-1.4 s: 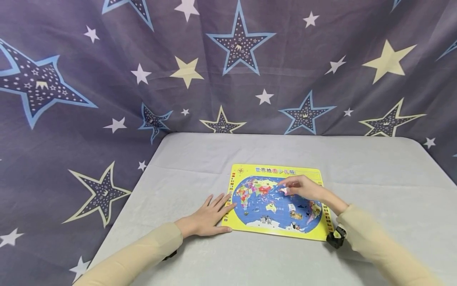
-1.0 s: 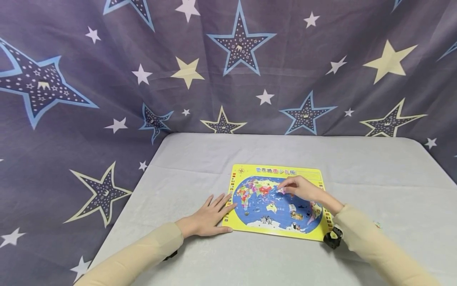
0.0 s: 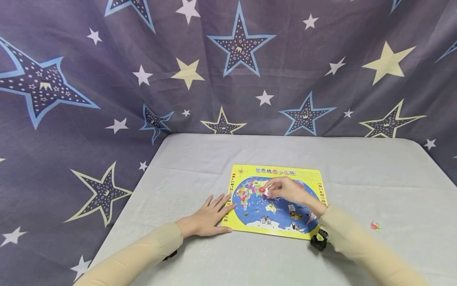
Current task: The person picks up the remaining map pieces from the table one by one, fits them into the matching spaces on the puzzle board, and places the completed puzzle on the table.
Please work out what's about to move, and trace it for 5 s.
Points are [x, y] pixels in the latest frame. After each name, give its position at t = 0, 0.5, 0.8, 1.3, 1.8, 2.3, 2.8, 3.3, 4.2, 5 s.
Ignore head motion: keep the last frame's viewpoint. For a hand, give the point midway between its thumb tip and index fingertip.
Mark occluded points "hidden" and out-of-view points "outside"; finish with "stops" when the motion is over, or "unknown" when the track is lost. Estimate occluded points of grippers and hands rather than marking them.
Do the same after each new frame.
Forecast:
pink multicolored map piece: [266, 194] [258, 198] [254, 201] [248, 203] [245, 204] stops
right hand: [261, 190] [252, 196] [249, 199] [243, 201] [241, 202] [240, 203] [240, 206] [240, 206] [247, 203] [266, 204]

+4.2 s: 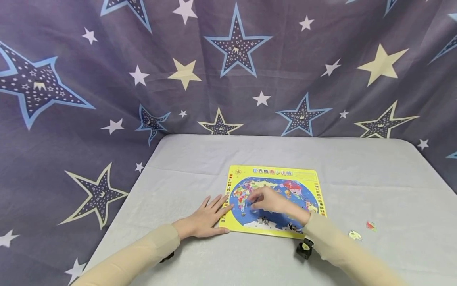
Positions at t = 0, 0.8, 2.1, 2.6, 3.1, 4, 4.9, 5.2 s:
right hand: [244, 204] [264, 204] [316, 208] [334, 223] [343, 233] [346, 234] stops

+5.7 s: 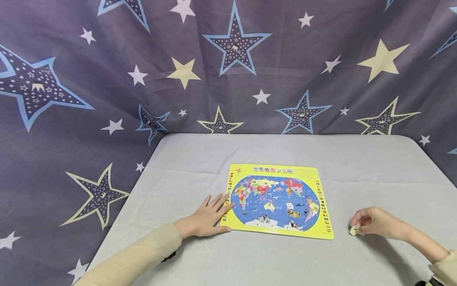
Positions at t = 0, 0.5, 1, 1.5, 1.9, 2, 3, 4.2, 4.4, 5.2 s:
pale yellow Australia map piece: [354, 230] [349, 222] [334, 215] [320, 208] [312, 206] [310, 205] [287, 202] [271, 205] stops
right hand: [347, 230] [342, 223] [328, 214] [316, 208] [307, 204] [305, 204] [282, 200] [269, 201] stops

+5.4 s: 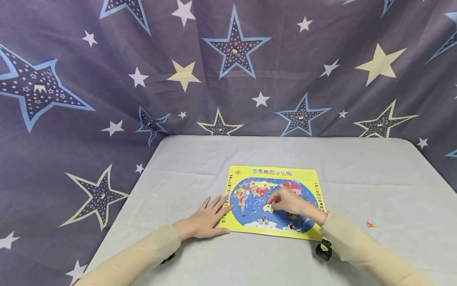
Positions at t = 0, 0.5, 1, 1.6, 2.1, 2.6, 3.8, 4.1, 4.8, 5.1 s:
right hand: [264, 205] [263, 206] [265, 206] [281, 202] [300, 203] [322, 203] [357, 217] [361, 220] stops

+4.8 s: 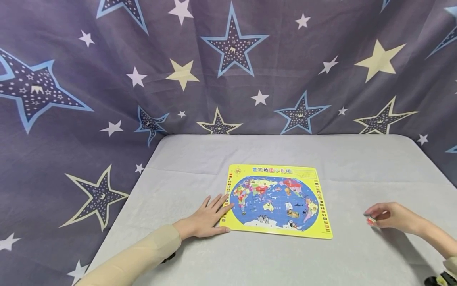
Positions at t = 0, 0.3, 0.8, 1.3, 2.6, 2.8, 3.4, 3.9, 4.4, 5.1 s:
red and green map piece: [371, 221] [372, 221] [371, 221] [371, 221] [352, 211] [343, 208] [323, 202] [309, 200] [292, 198] [274, 196]
right hand: [361, 220] [360, 221] [361, 222] [362, 222] [342, 212] [334, 210] [316, 204] [302, 201] [286, 197] [268, 194]

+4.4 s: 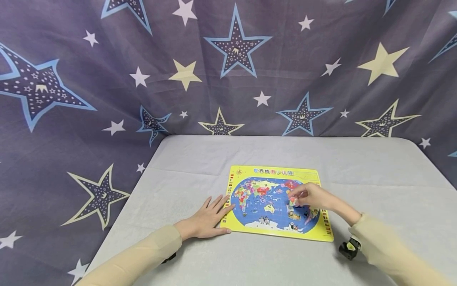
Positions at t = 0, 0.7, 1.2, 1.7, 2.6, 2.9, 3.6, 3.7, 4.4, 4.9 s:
red and green map piece: [293, 200] [275, 198] [264, 197] [256, 196] [245, 197] [244, 197] stops
right hand: [287, 199] [269, 196] [259, 194] [251, 195] [242, 196] [241, 196] [238, 197] [238, 197] stops

